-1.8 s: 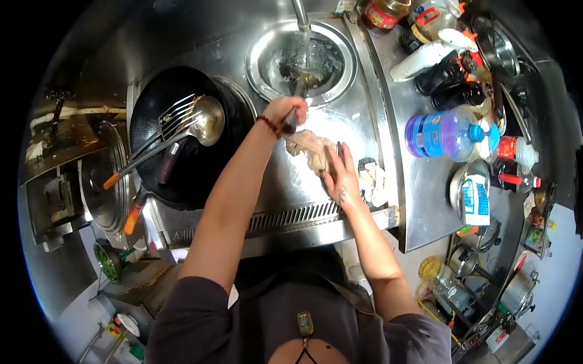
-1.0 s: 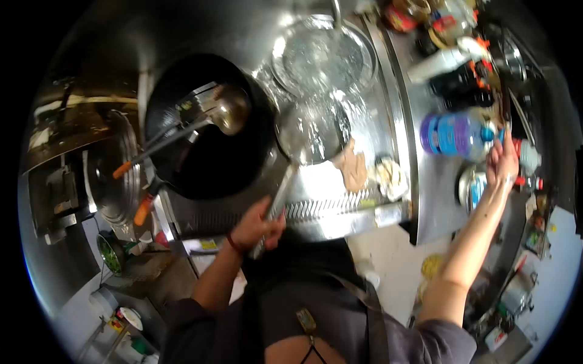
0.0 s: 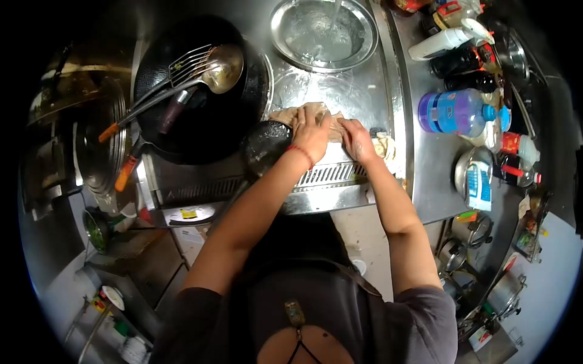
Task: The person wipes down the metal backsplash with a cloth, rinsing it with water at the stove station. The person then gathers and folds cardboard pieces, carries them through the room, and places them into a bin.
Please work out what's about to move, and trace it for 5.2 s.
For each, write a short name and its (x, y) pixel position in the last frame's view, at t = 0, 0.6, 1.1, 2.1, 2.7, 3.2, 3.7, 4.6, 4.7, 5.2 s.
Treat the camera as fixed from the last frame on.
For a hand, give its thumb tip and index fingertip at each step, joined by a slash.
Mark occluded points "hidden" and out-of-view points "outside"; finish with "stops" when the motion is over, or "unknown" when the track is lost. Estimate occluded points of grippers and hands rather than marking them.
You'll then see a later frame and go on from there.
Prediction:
brown cloth: (328, 123) (340, 123) (333, 122) (329, 126) (335, 119) (333, 132) (325, 136) (334, 140) (335, 141) (337, 144)
left hand: (316, 134)/(321, 117) (336, 145)/(327, 123) (340, 145)/(328, 123) (337, 146)/(328, 124) (328, 128)/(327, 119) (334, 143)/(323, 123) (333, 144)/(327, 124) (328, 149)/(329, 129) (331, 149)/(329, 129) (332, 152)/(333, 131)
right hand: (348, 130)/(344, 119) (343, 97)/(347, 101) (321, 128)/(327, 133) (325, 126)/(327, 127) (329, 87)/(333, 95) (326, 99)/(330, 103) (326, 133)/(331, 137) (321, 103)/(330, 114) (324, 125)/(332, 133) (327, 122)/(333, 132)

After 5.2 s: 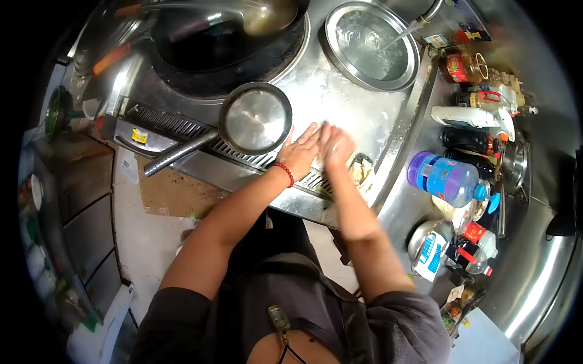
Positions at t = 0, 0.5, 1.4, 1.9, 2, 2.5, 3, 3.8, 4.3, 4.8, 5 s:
steel water scoop with long handle: (251, 120) (251, 120) (273, 117) (272, 109) (278, 108) (278, 109) (278, 109) (278, 109) (278, 109) (284, 106) (287, 100)
brown cloth: (327, 146) (327, 149) (291, 157) (319, 129) (327, 130) (327, 125) (337, 130) (339, 132) (332, 128) (332, 125) (332, 123)
left hand: (314, 153)/(326, 134) (303, 160)/(320, 146) (225, 173)/(218, 157) (233, 166)/(234, 158) (249, 161)/(253, 147) (330, 150)/(339, 131) (326, 145)/(331, 127) (326, 150)/(333, 128) (282, 162)/(295, 148) (236, 190)/(233, 178) (237, 189)/(231, 171)
right hand: (326, 123)/(325, 137) (339, 112)/(342, 114) (312, 123)/(318, 108) (330, 137)/(329, 132) (336, 135)/(331, 132) (329, 134)/(331, 139) (341, 110)/(344, 116) (344, 107)/(343, 118) (321, 130)/(329, 121) (326, 116)/(330, 117) (322, 112)/(327, 106)

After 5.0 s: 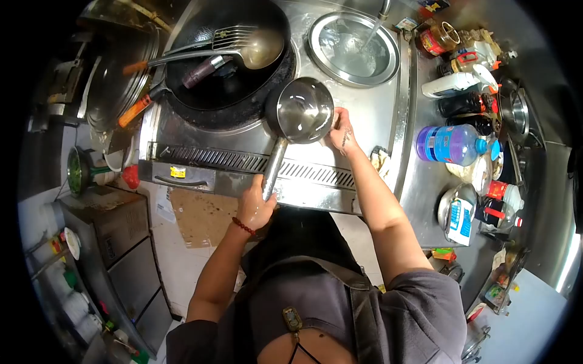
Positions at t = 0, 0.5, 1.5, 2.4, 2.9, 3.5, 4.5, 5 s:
steel water scoop with long handle: (298, 116) (296, 97) (309, 103) (315, 126) (339, 34) (372, 21) (337, 36) (360, 14)
brown cloth: (337, 126) (334, 122) (334, 125) (355, 133) (349, 139) (366, 104) (329, 131) (389, 90)
left hand: (275, 195)/(267, 182) (267, 184)/(256, 165) (266, 188)/(260, 164) (267, 199)/(266, 178) (310, 90)/(305, 72) (385, 31)/(379, 32) (311, 93)/(309, 78) (368, 19)/(365, 25)
right hand: (329, 118)/(331, 112) (344, 137)/(349, 135) (334, 123)/(344, 109) (327, 128)/(328, 123) (323, 133)/(326, 135) (376, 102)/(379, 104) (341, 134)/(339, 119) (399, 80)/(400, 79)

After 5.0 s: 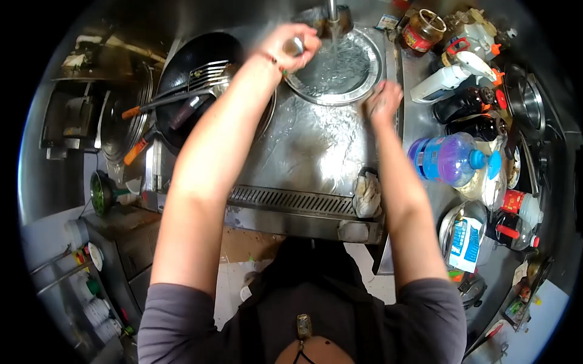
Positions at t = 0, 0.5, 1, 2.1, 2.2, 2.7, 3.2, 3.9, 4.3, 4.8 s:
steel water scoop with long handle: (319, 25) (306, 99) (273, 117) (306, 145) (306, 143) (289, 142) (269, 138) (239, 129) (231, 127) (273, 115)
brown cloth: (372, 102) (303, 134) (241, 169) (248, 184) (248, 184) (248, 184) (248, 184) (178, 184) (248, 199) (261, 206)
white cloth: (366, 195) (366, 195) (366, 195) (353, 188) (346, 181) (326, 165) (296, 149) stops
steel wool scourer: (367, 173) (367, 173) (367, 173) (367, 173) (367, 173) (367, 173) (351, 194) (369, 183) stops
left hand: (313, 32)/(312, 39) (248, 182)/(253, 171) (204, 233)/(199, 208) (223, 229)/(223, 202) (226, 228)/(227, 201) (226, 232)/(223, 203) (217, 234)/(211, 207) (196, 246)/(182, 219) (200, 239)/(188, 214) (230, 234)/(225, 206)
right hand: (378, 89)/(380, 88) (306, 143)/(298, 132) (232, 179)/(229, 174) (357, 192)/(361, 178) (361, 178)/(364, 165) (339, 162)/(332, 153) (334, 184)/(335, 172) (174, 202)/(170, 196) (233, 207)/(233, 201) (240, 224)/(234, 207)

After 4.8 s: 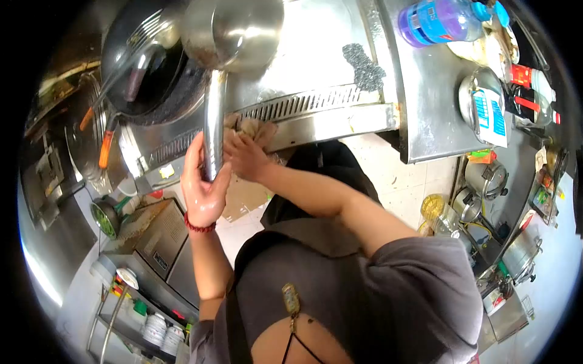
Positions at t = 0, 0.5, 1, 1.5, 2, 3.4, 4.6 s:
steel water scoop with long handle: (230, 35) (286, 46) outside outside outside (136, 63) (136, 63)
brown cloth: (254, 130) (335, 77) (312, 41) (308, 46) (305, 22) (324, 62) (299, 56)
left hand: (223, 165)/(205, 133) (248, 158)/(235, 125) (247, 23)/(232, 4) outside (229, 32)/(231, 21) unknown
right hand: (237, 158)/(224, 143) (338, 75)/(333, 65) (313, 44)/(311, 38) (317, 49)/(315, 35) (304, 11)/(305, 6) unknown

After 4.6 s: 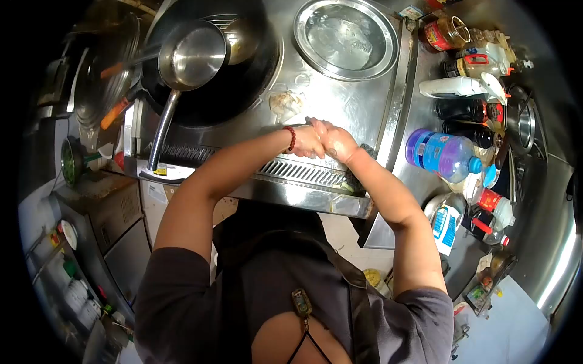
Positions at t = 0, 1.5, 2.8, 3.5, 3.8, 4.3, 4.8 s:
brown cloth: (319, 132) (303, 152) (412, 202) stops
white cloth: (287, 106) (287, 106) (317, 132) (290, 120) (297, 122) (309, 124) (248, 188)
left hand: (321, 158)/(318, 152) (295, 151)/(292, 150) (309, 135)/(312, 124) (301, 147)/(300, 137) (305, 148)/(304, 142) (305, 140)/(307, 130) (225, 167)/(232, 168)
right hand: (319, 141)/(311, 121) (296, 153)/(300, 149) (326, 138)/(335, 127) (294, 131)/(283, 109) (305, 136)/(301, 129) (320, 141)/(320, 125) (250, 202)/(251, 186)

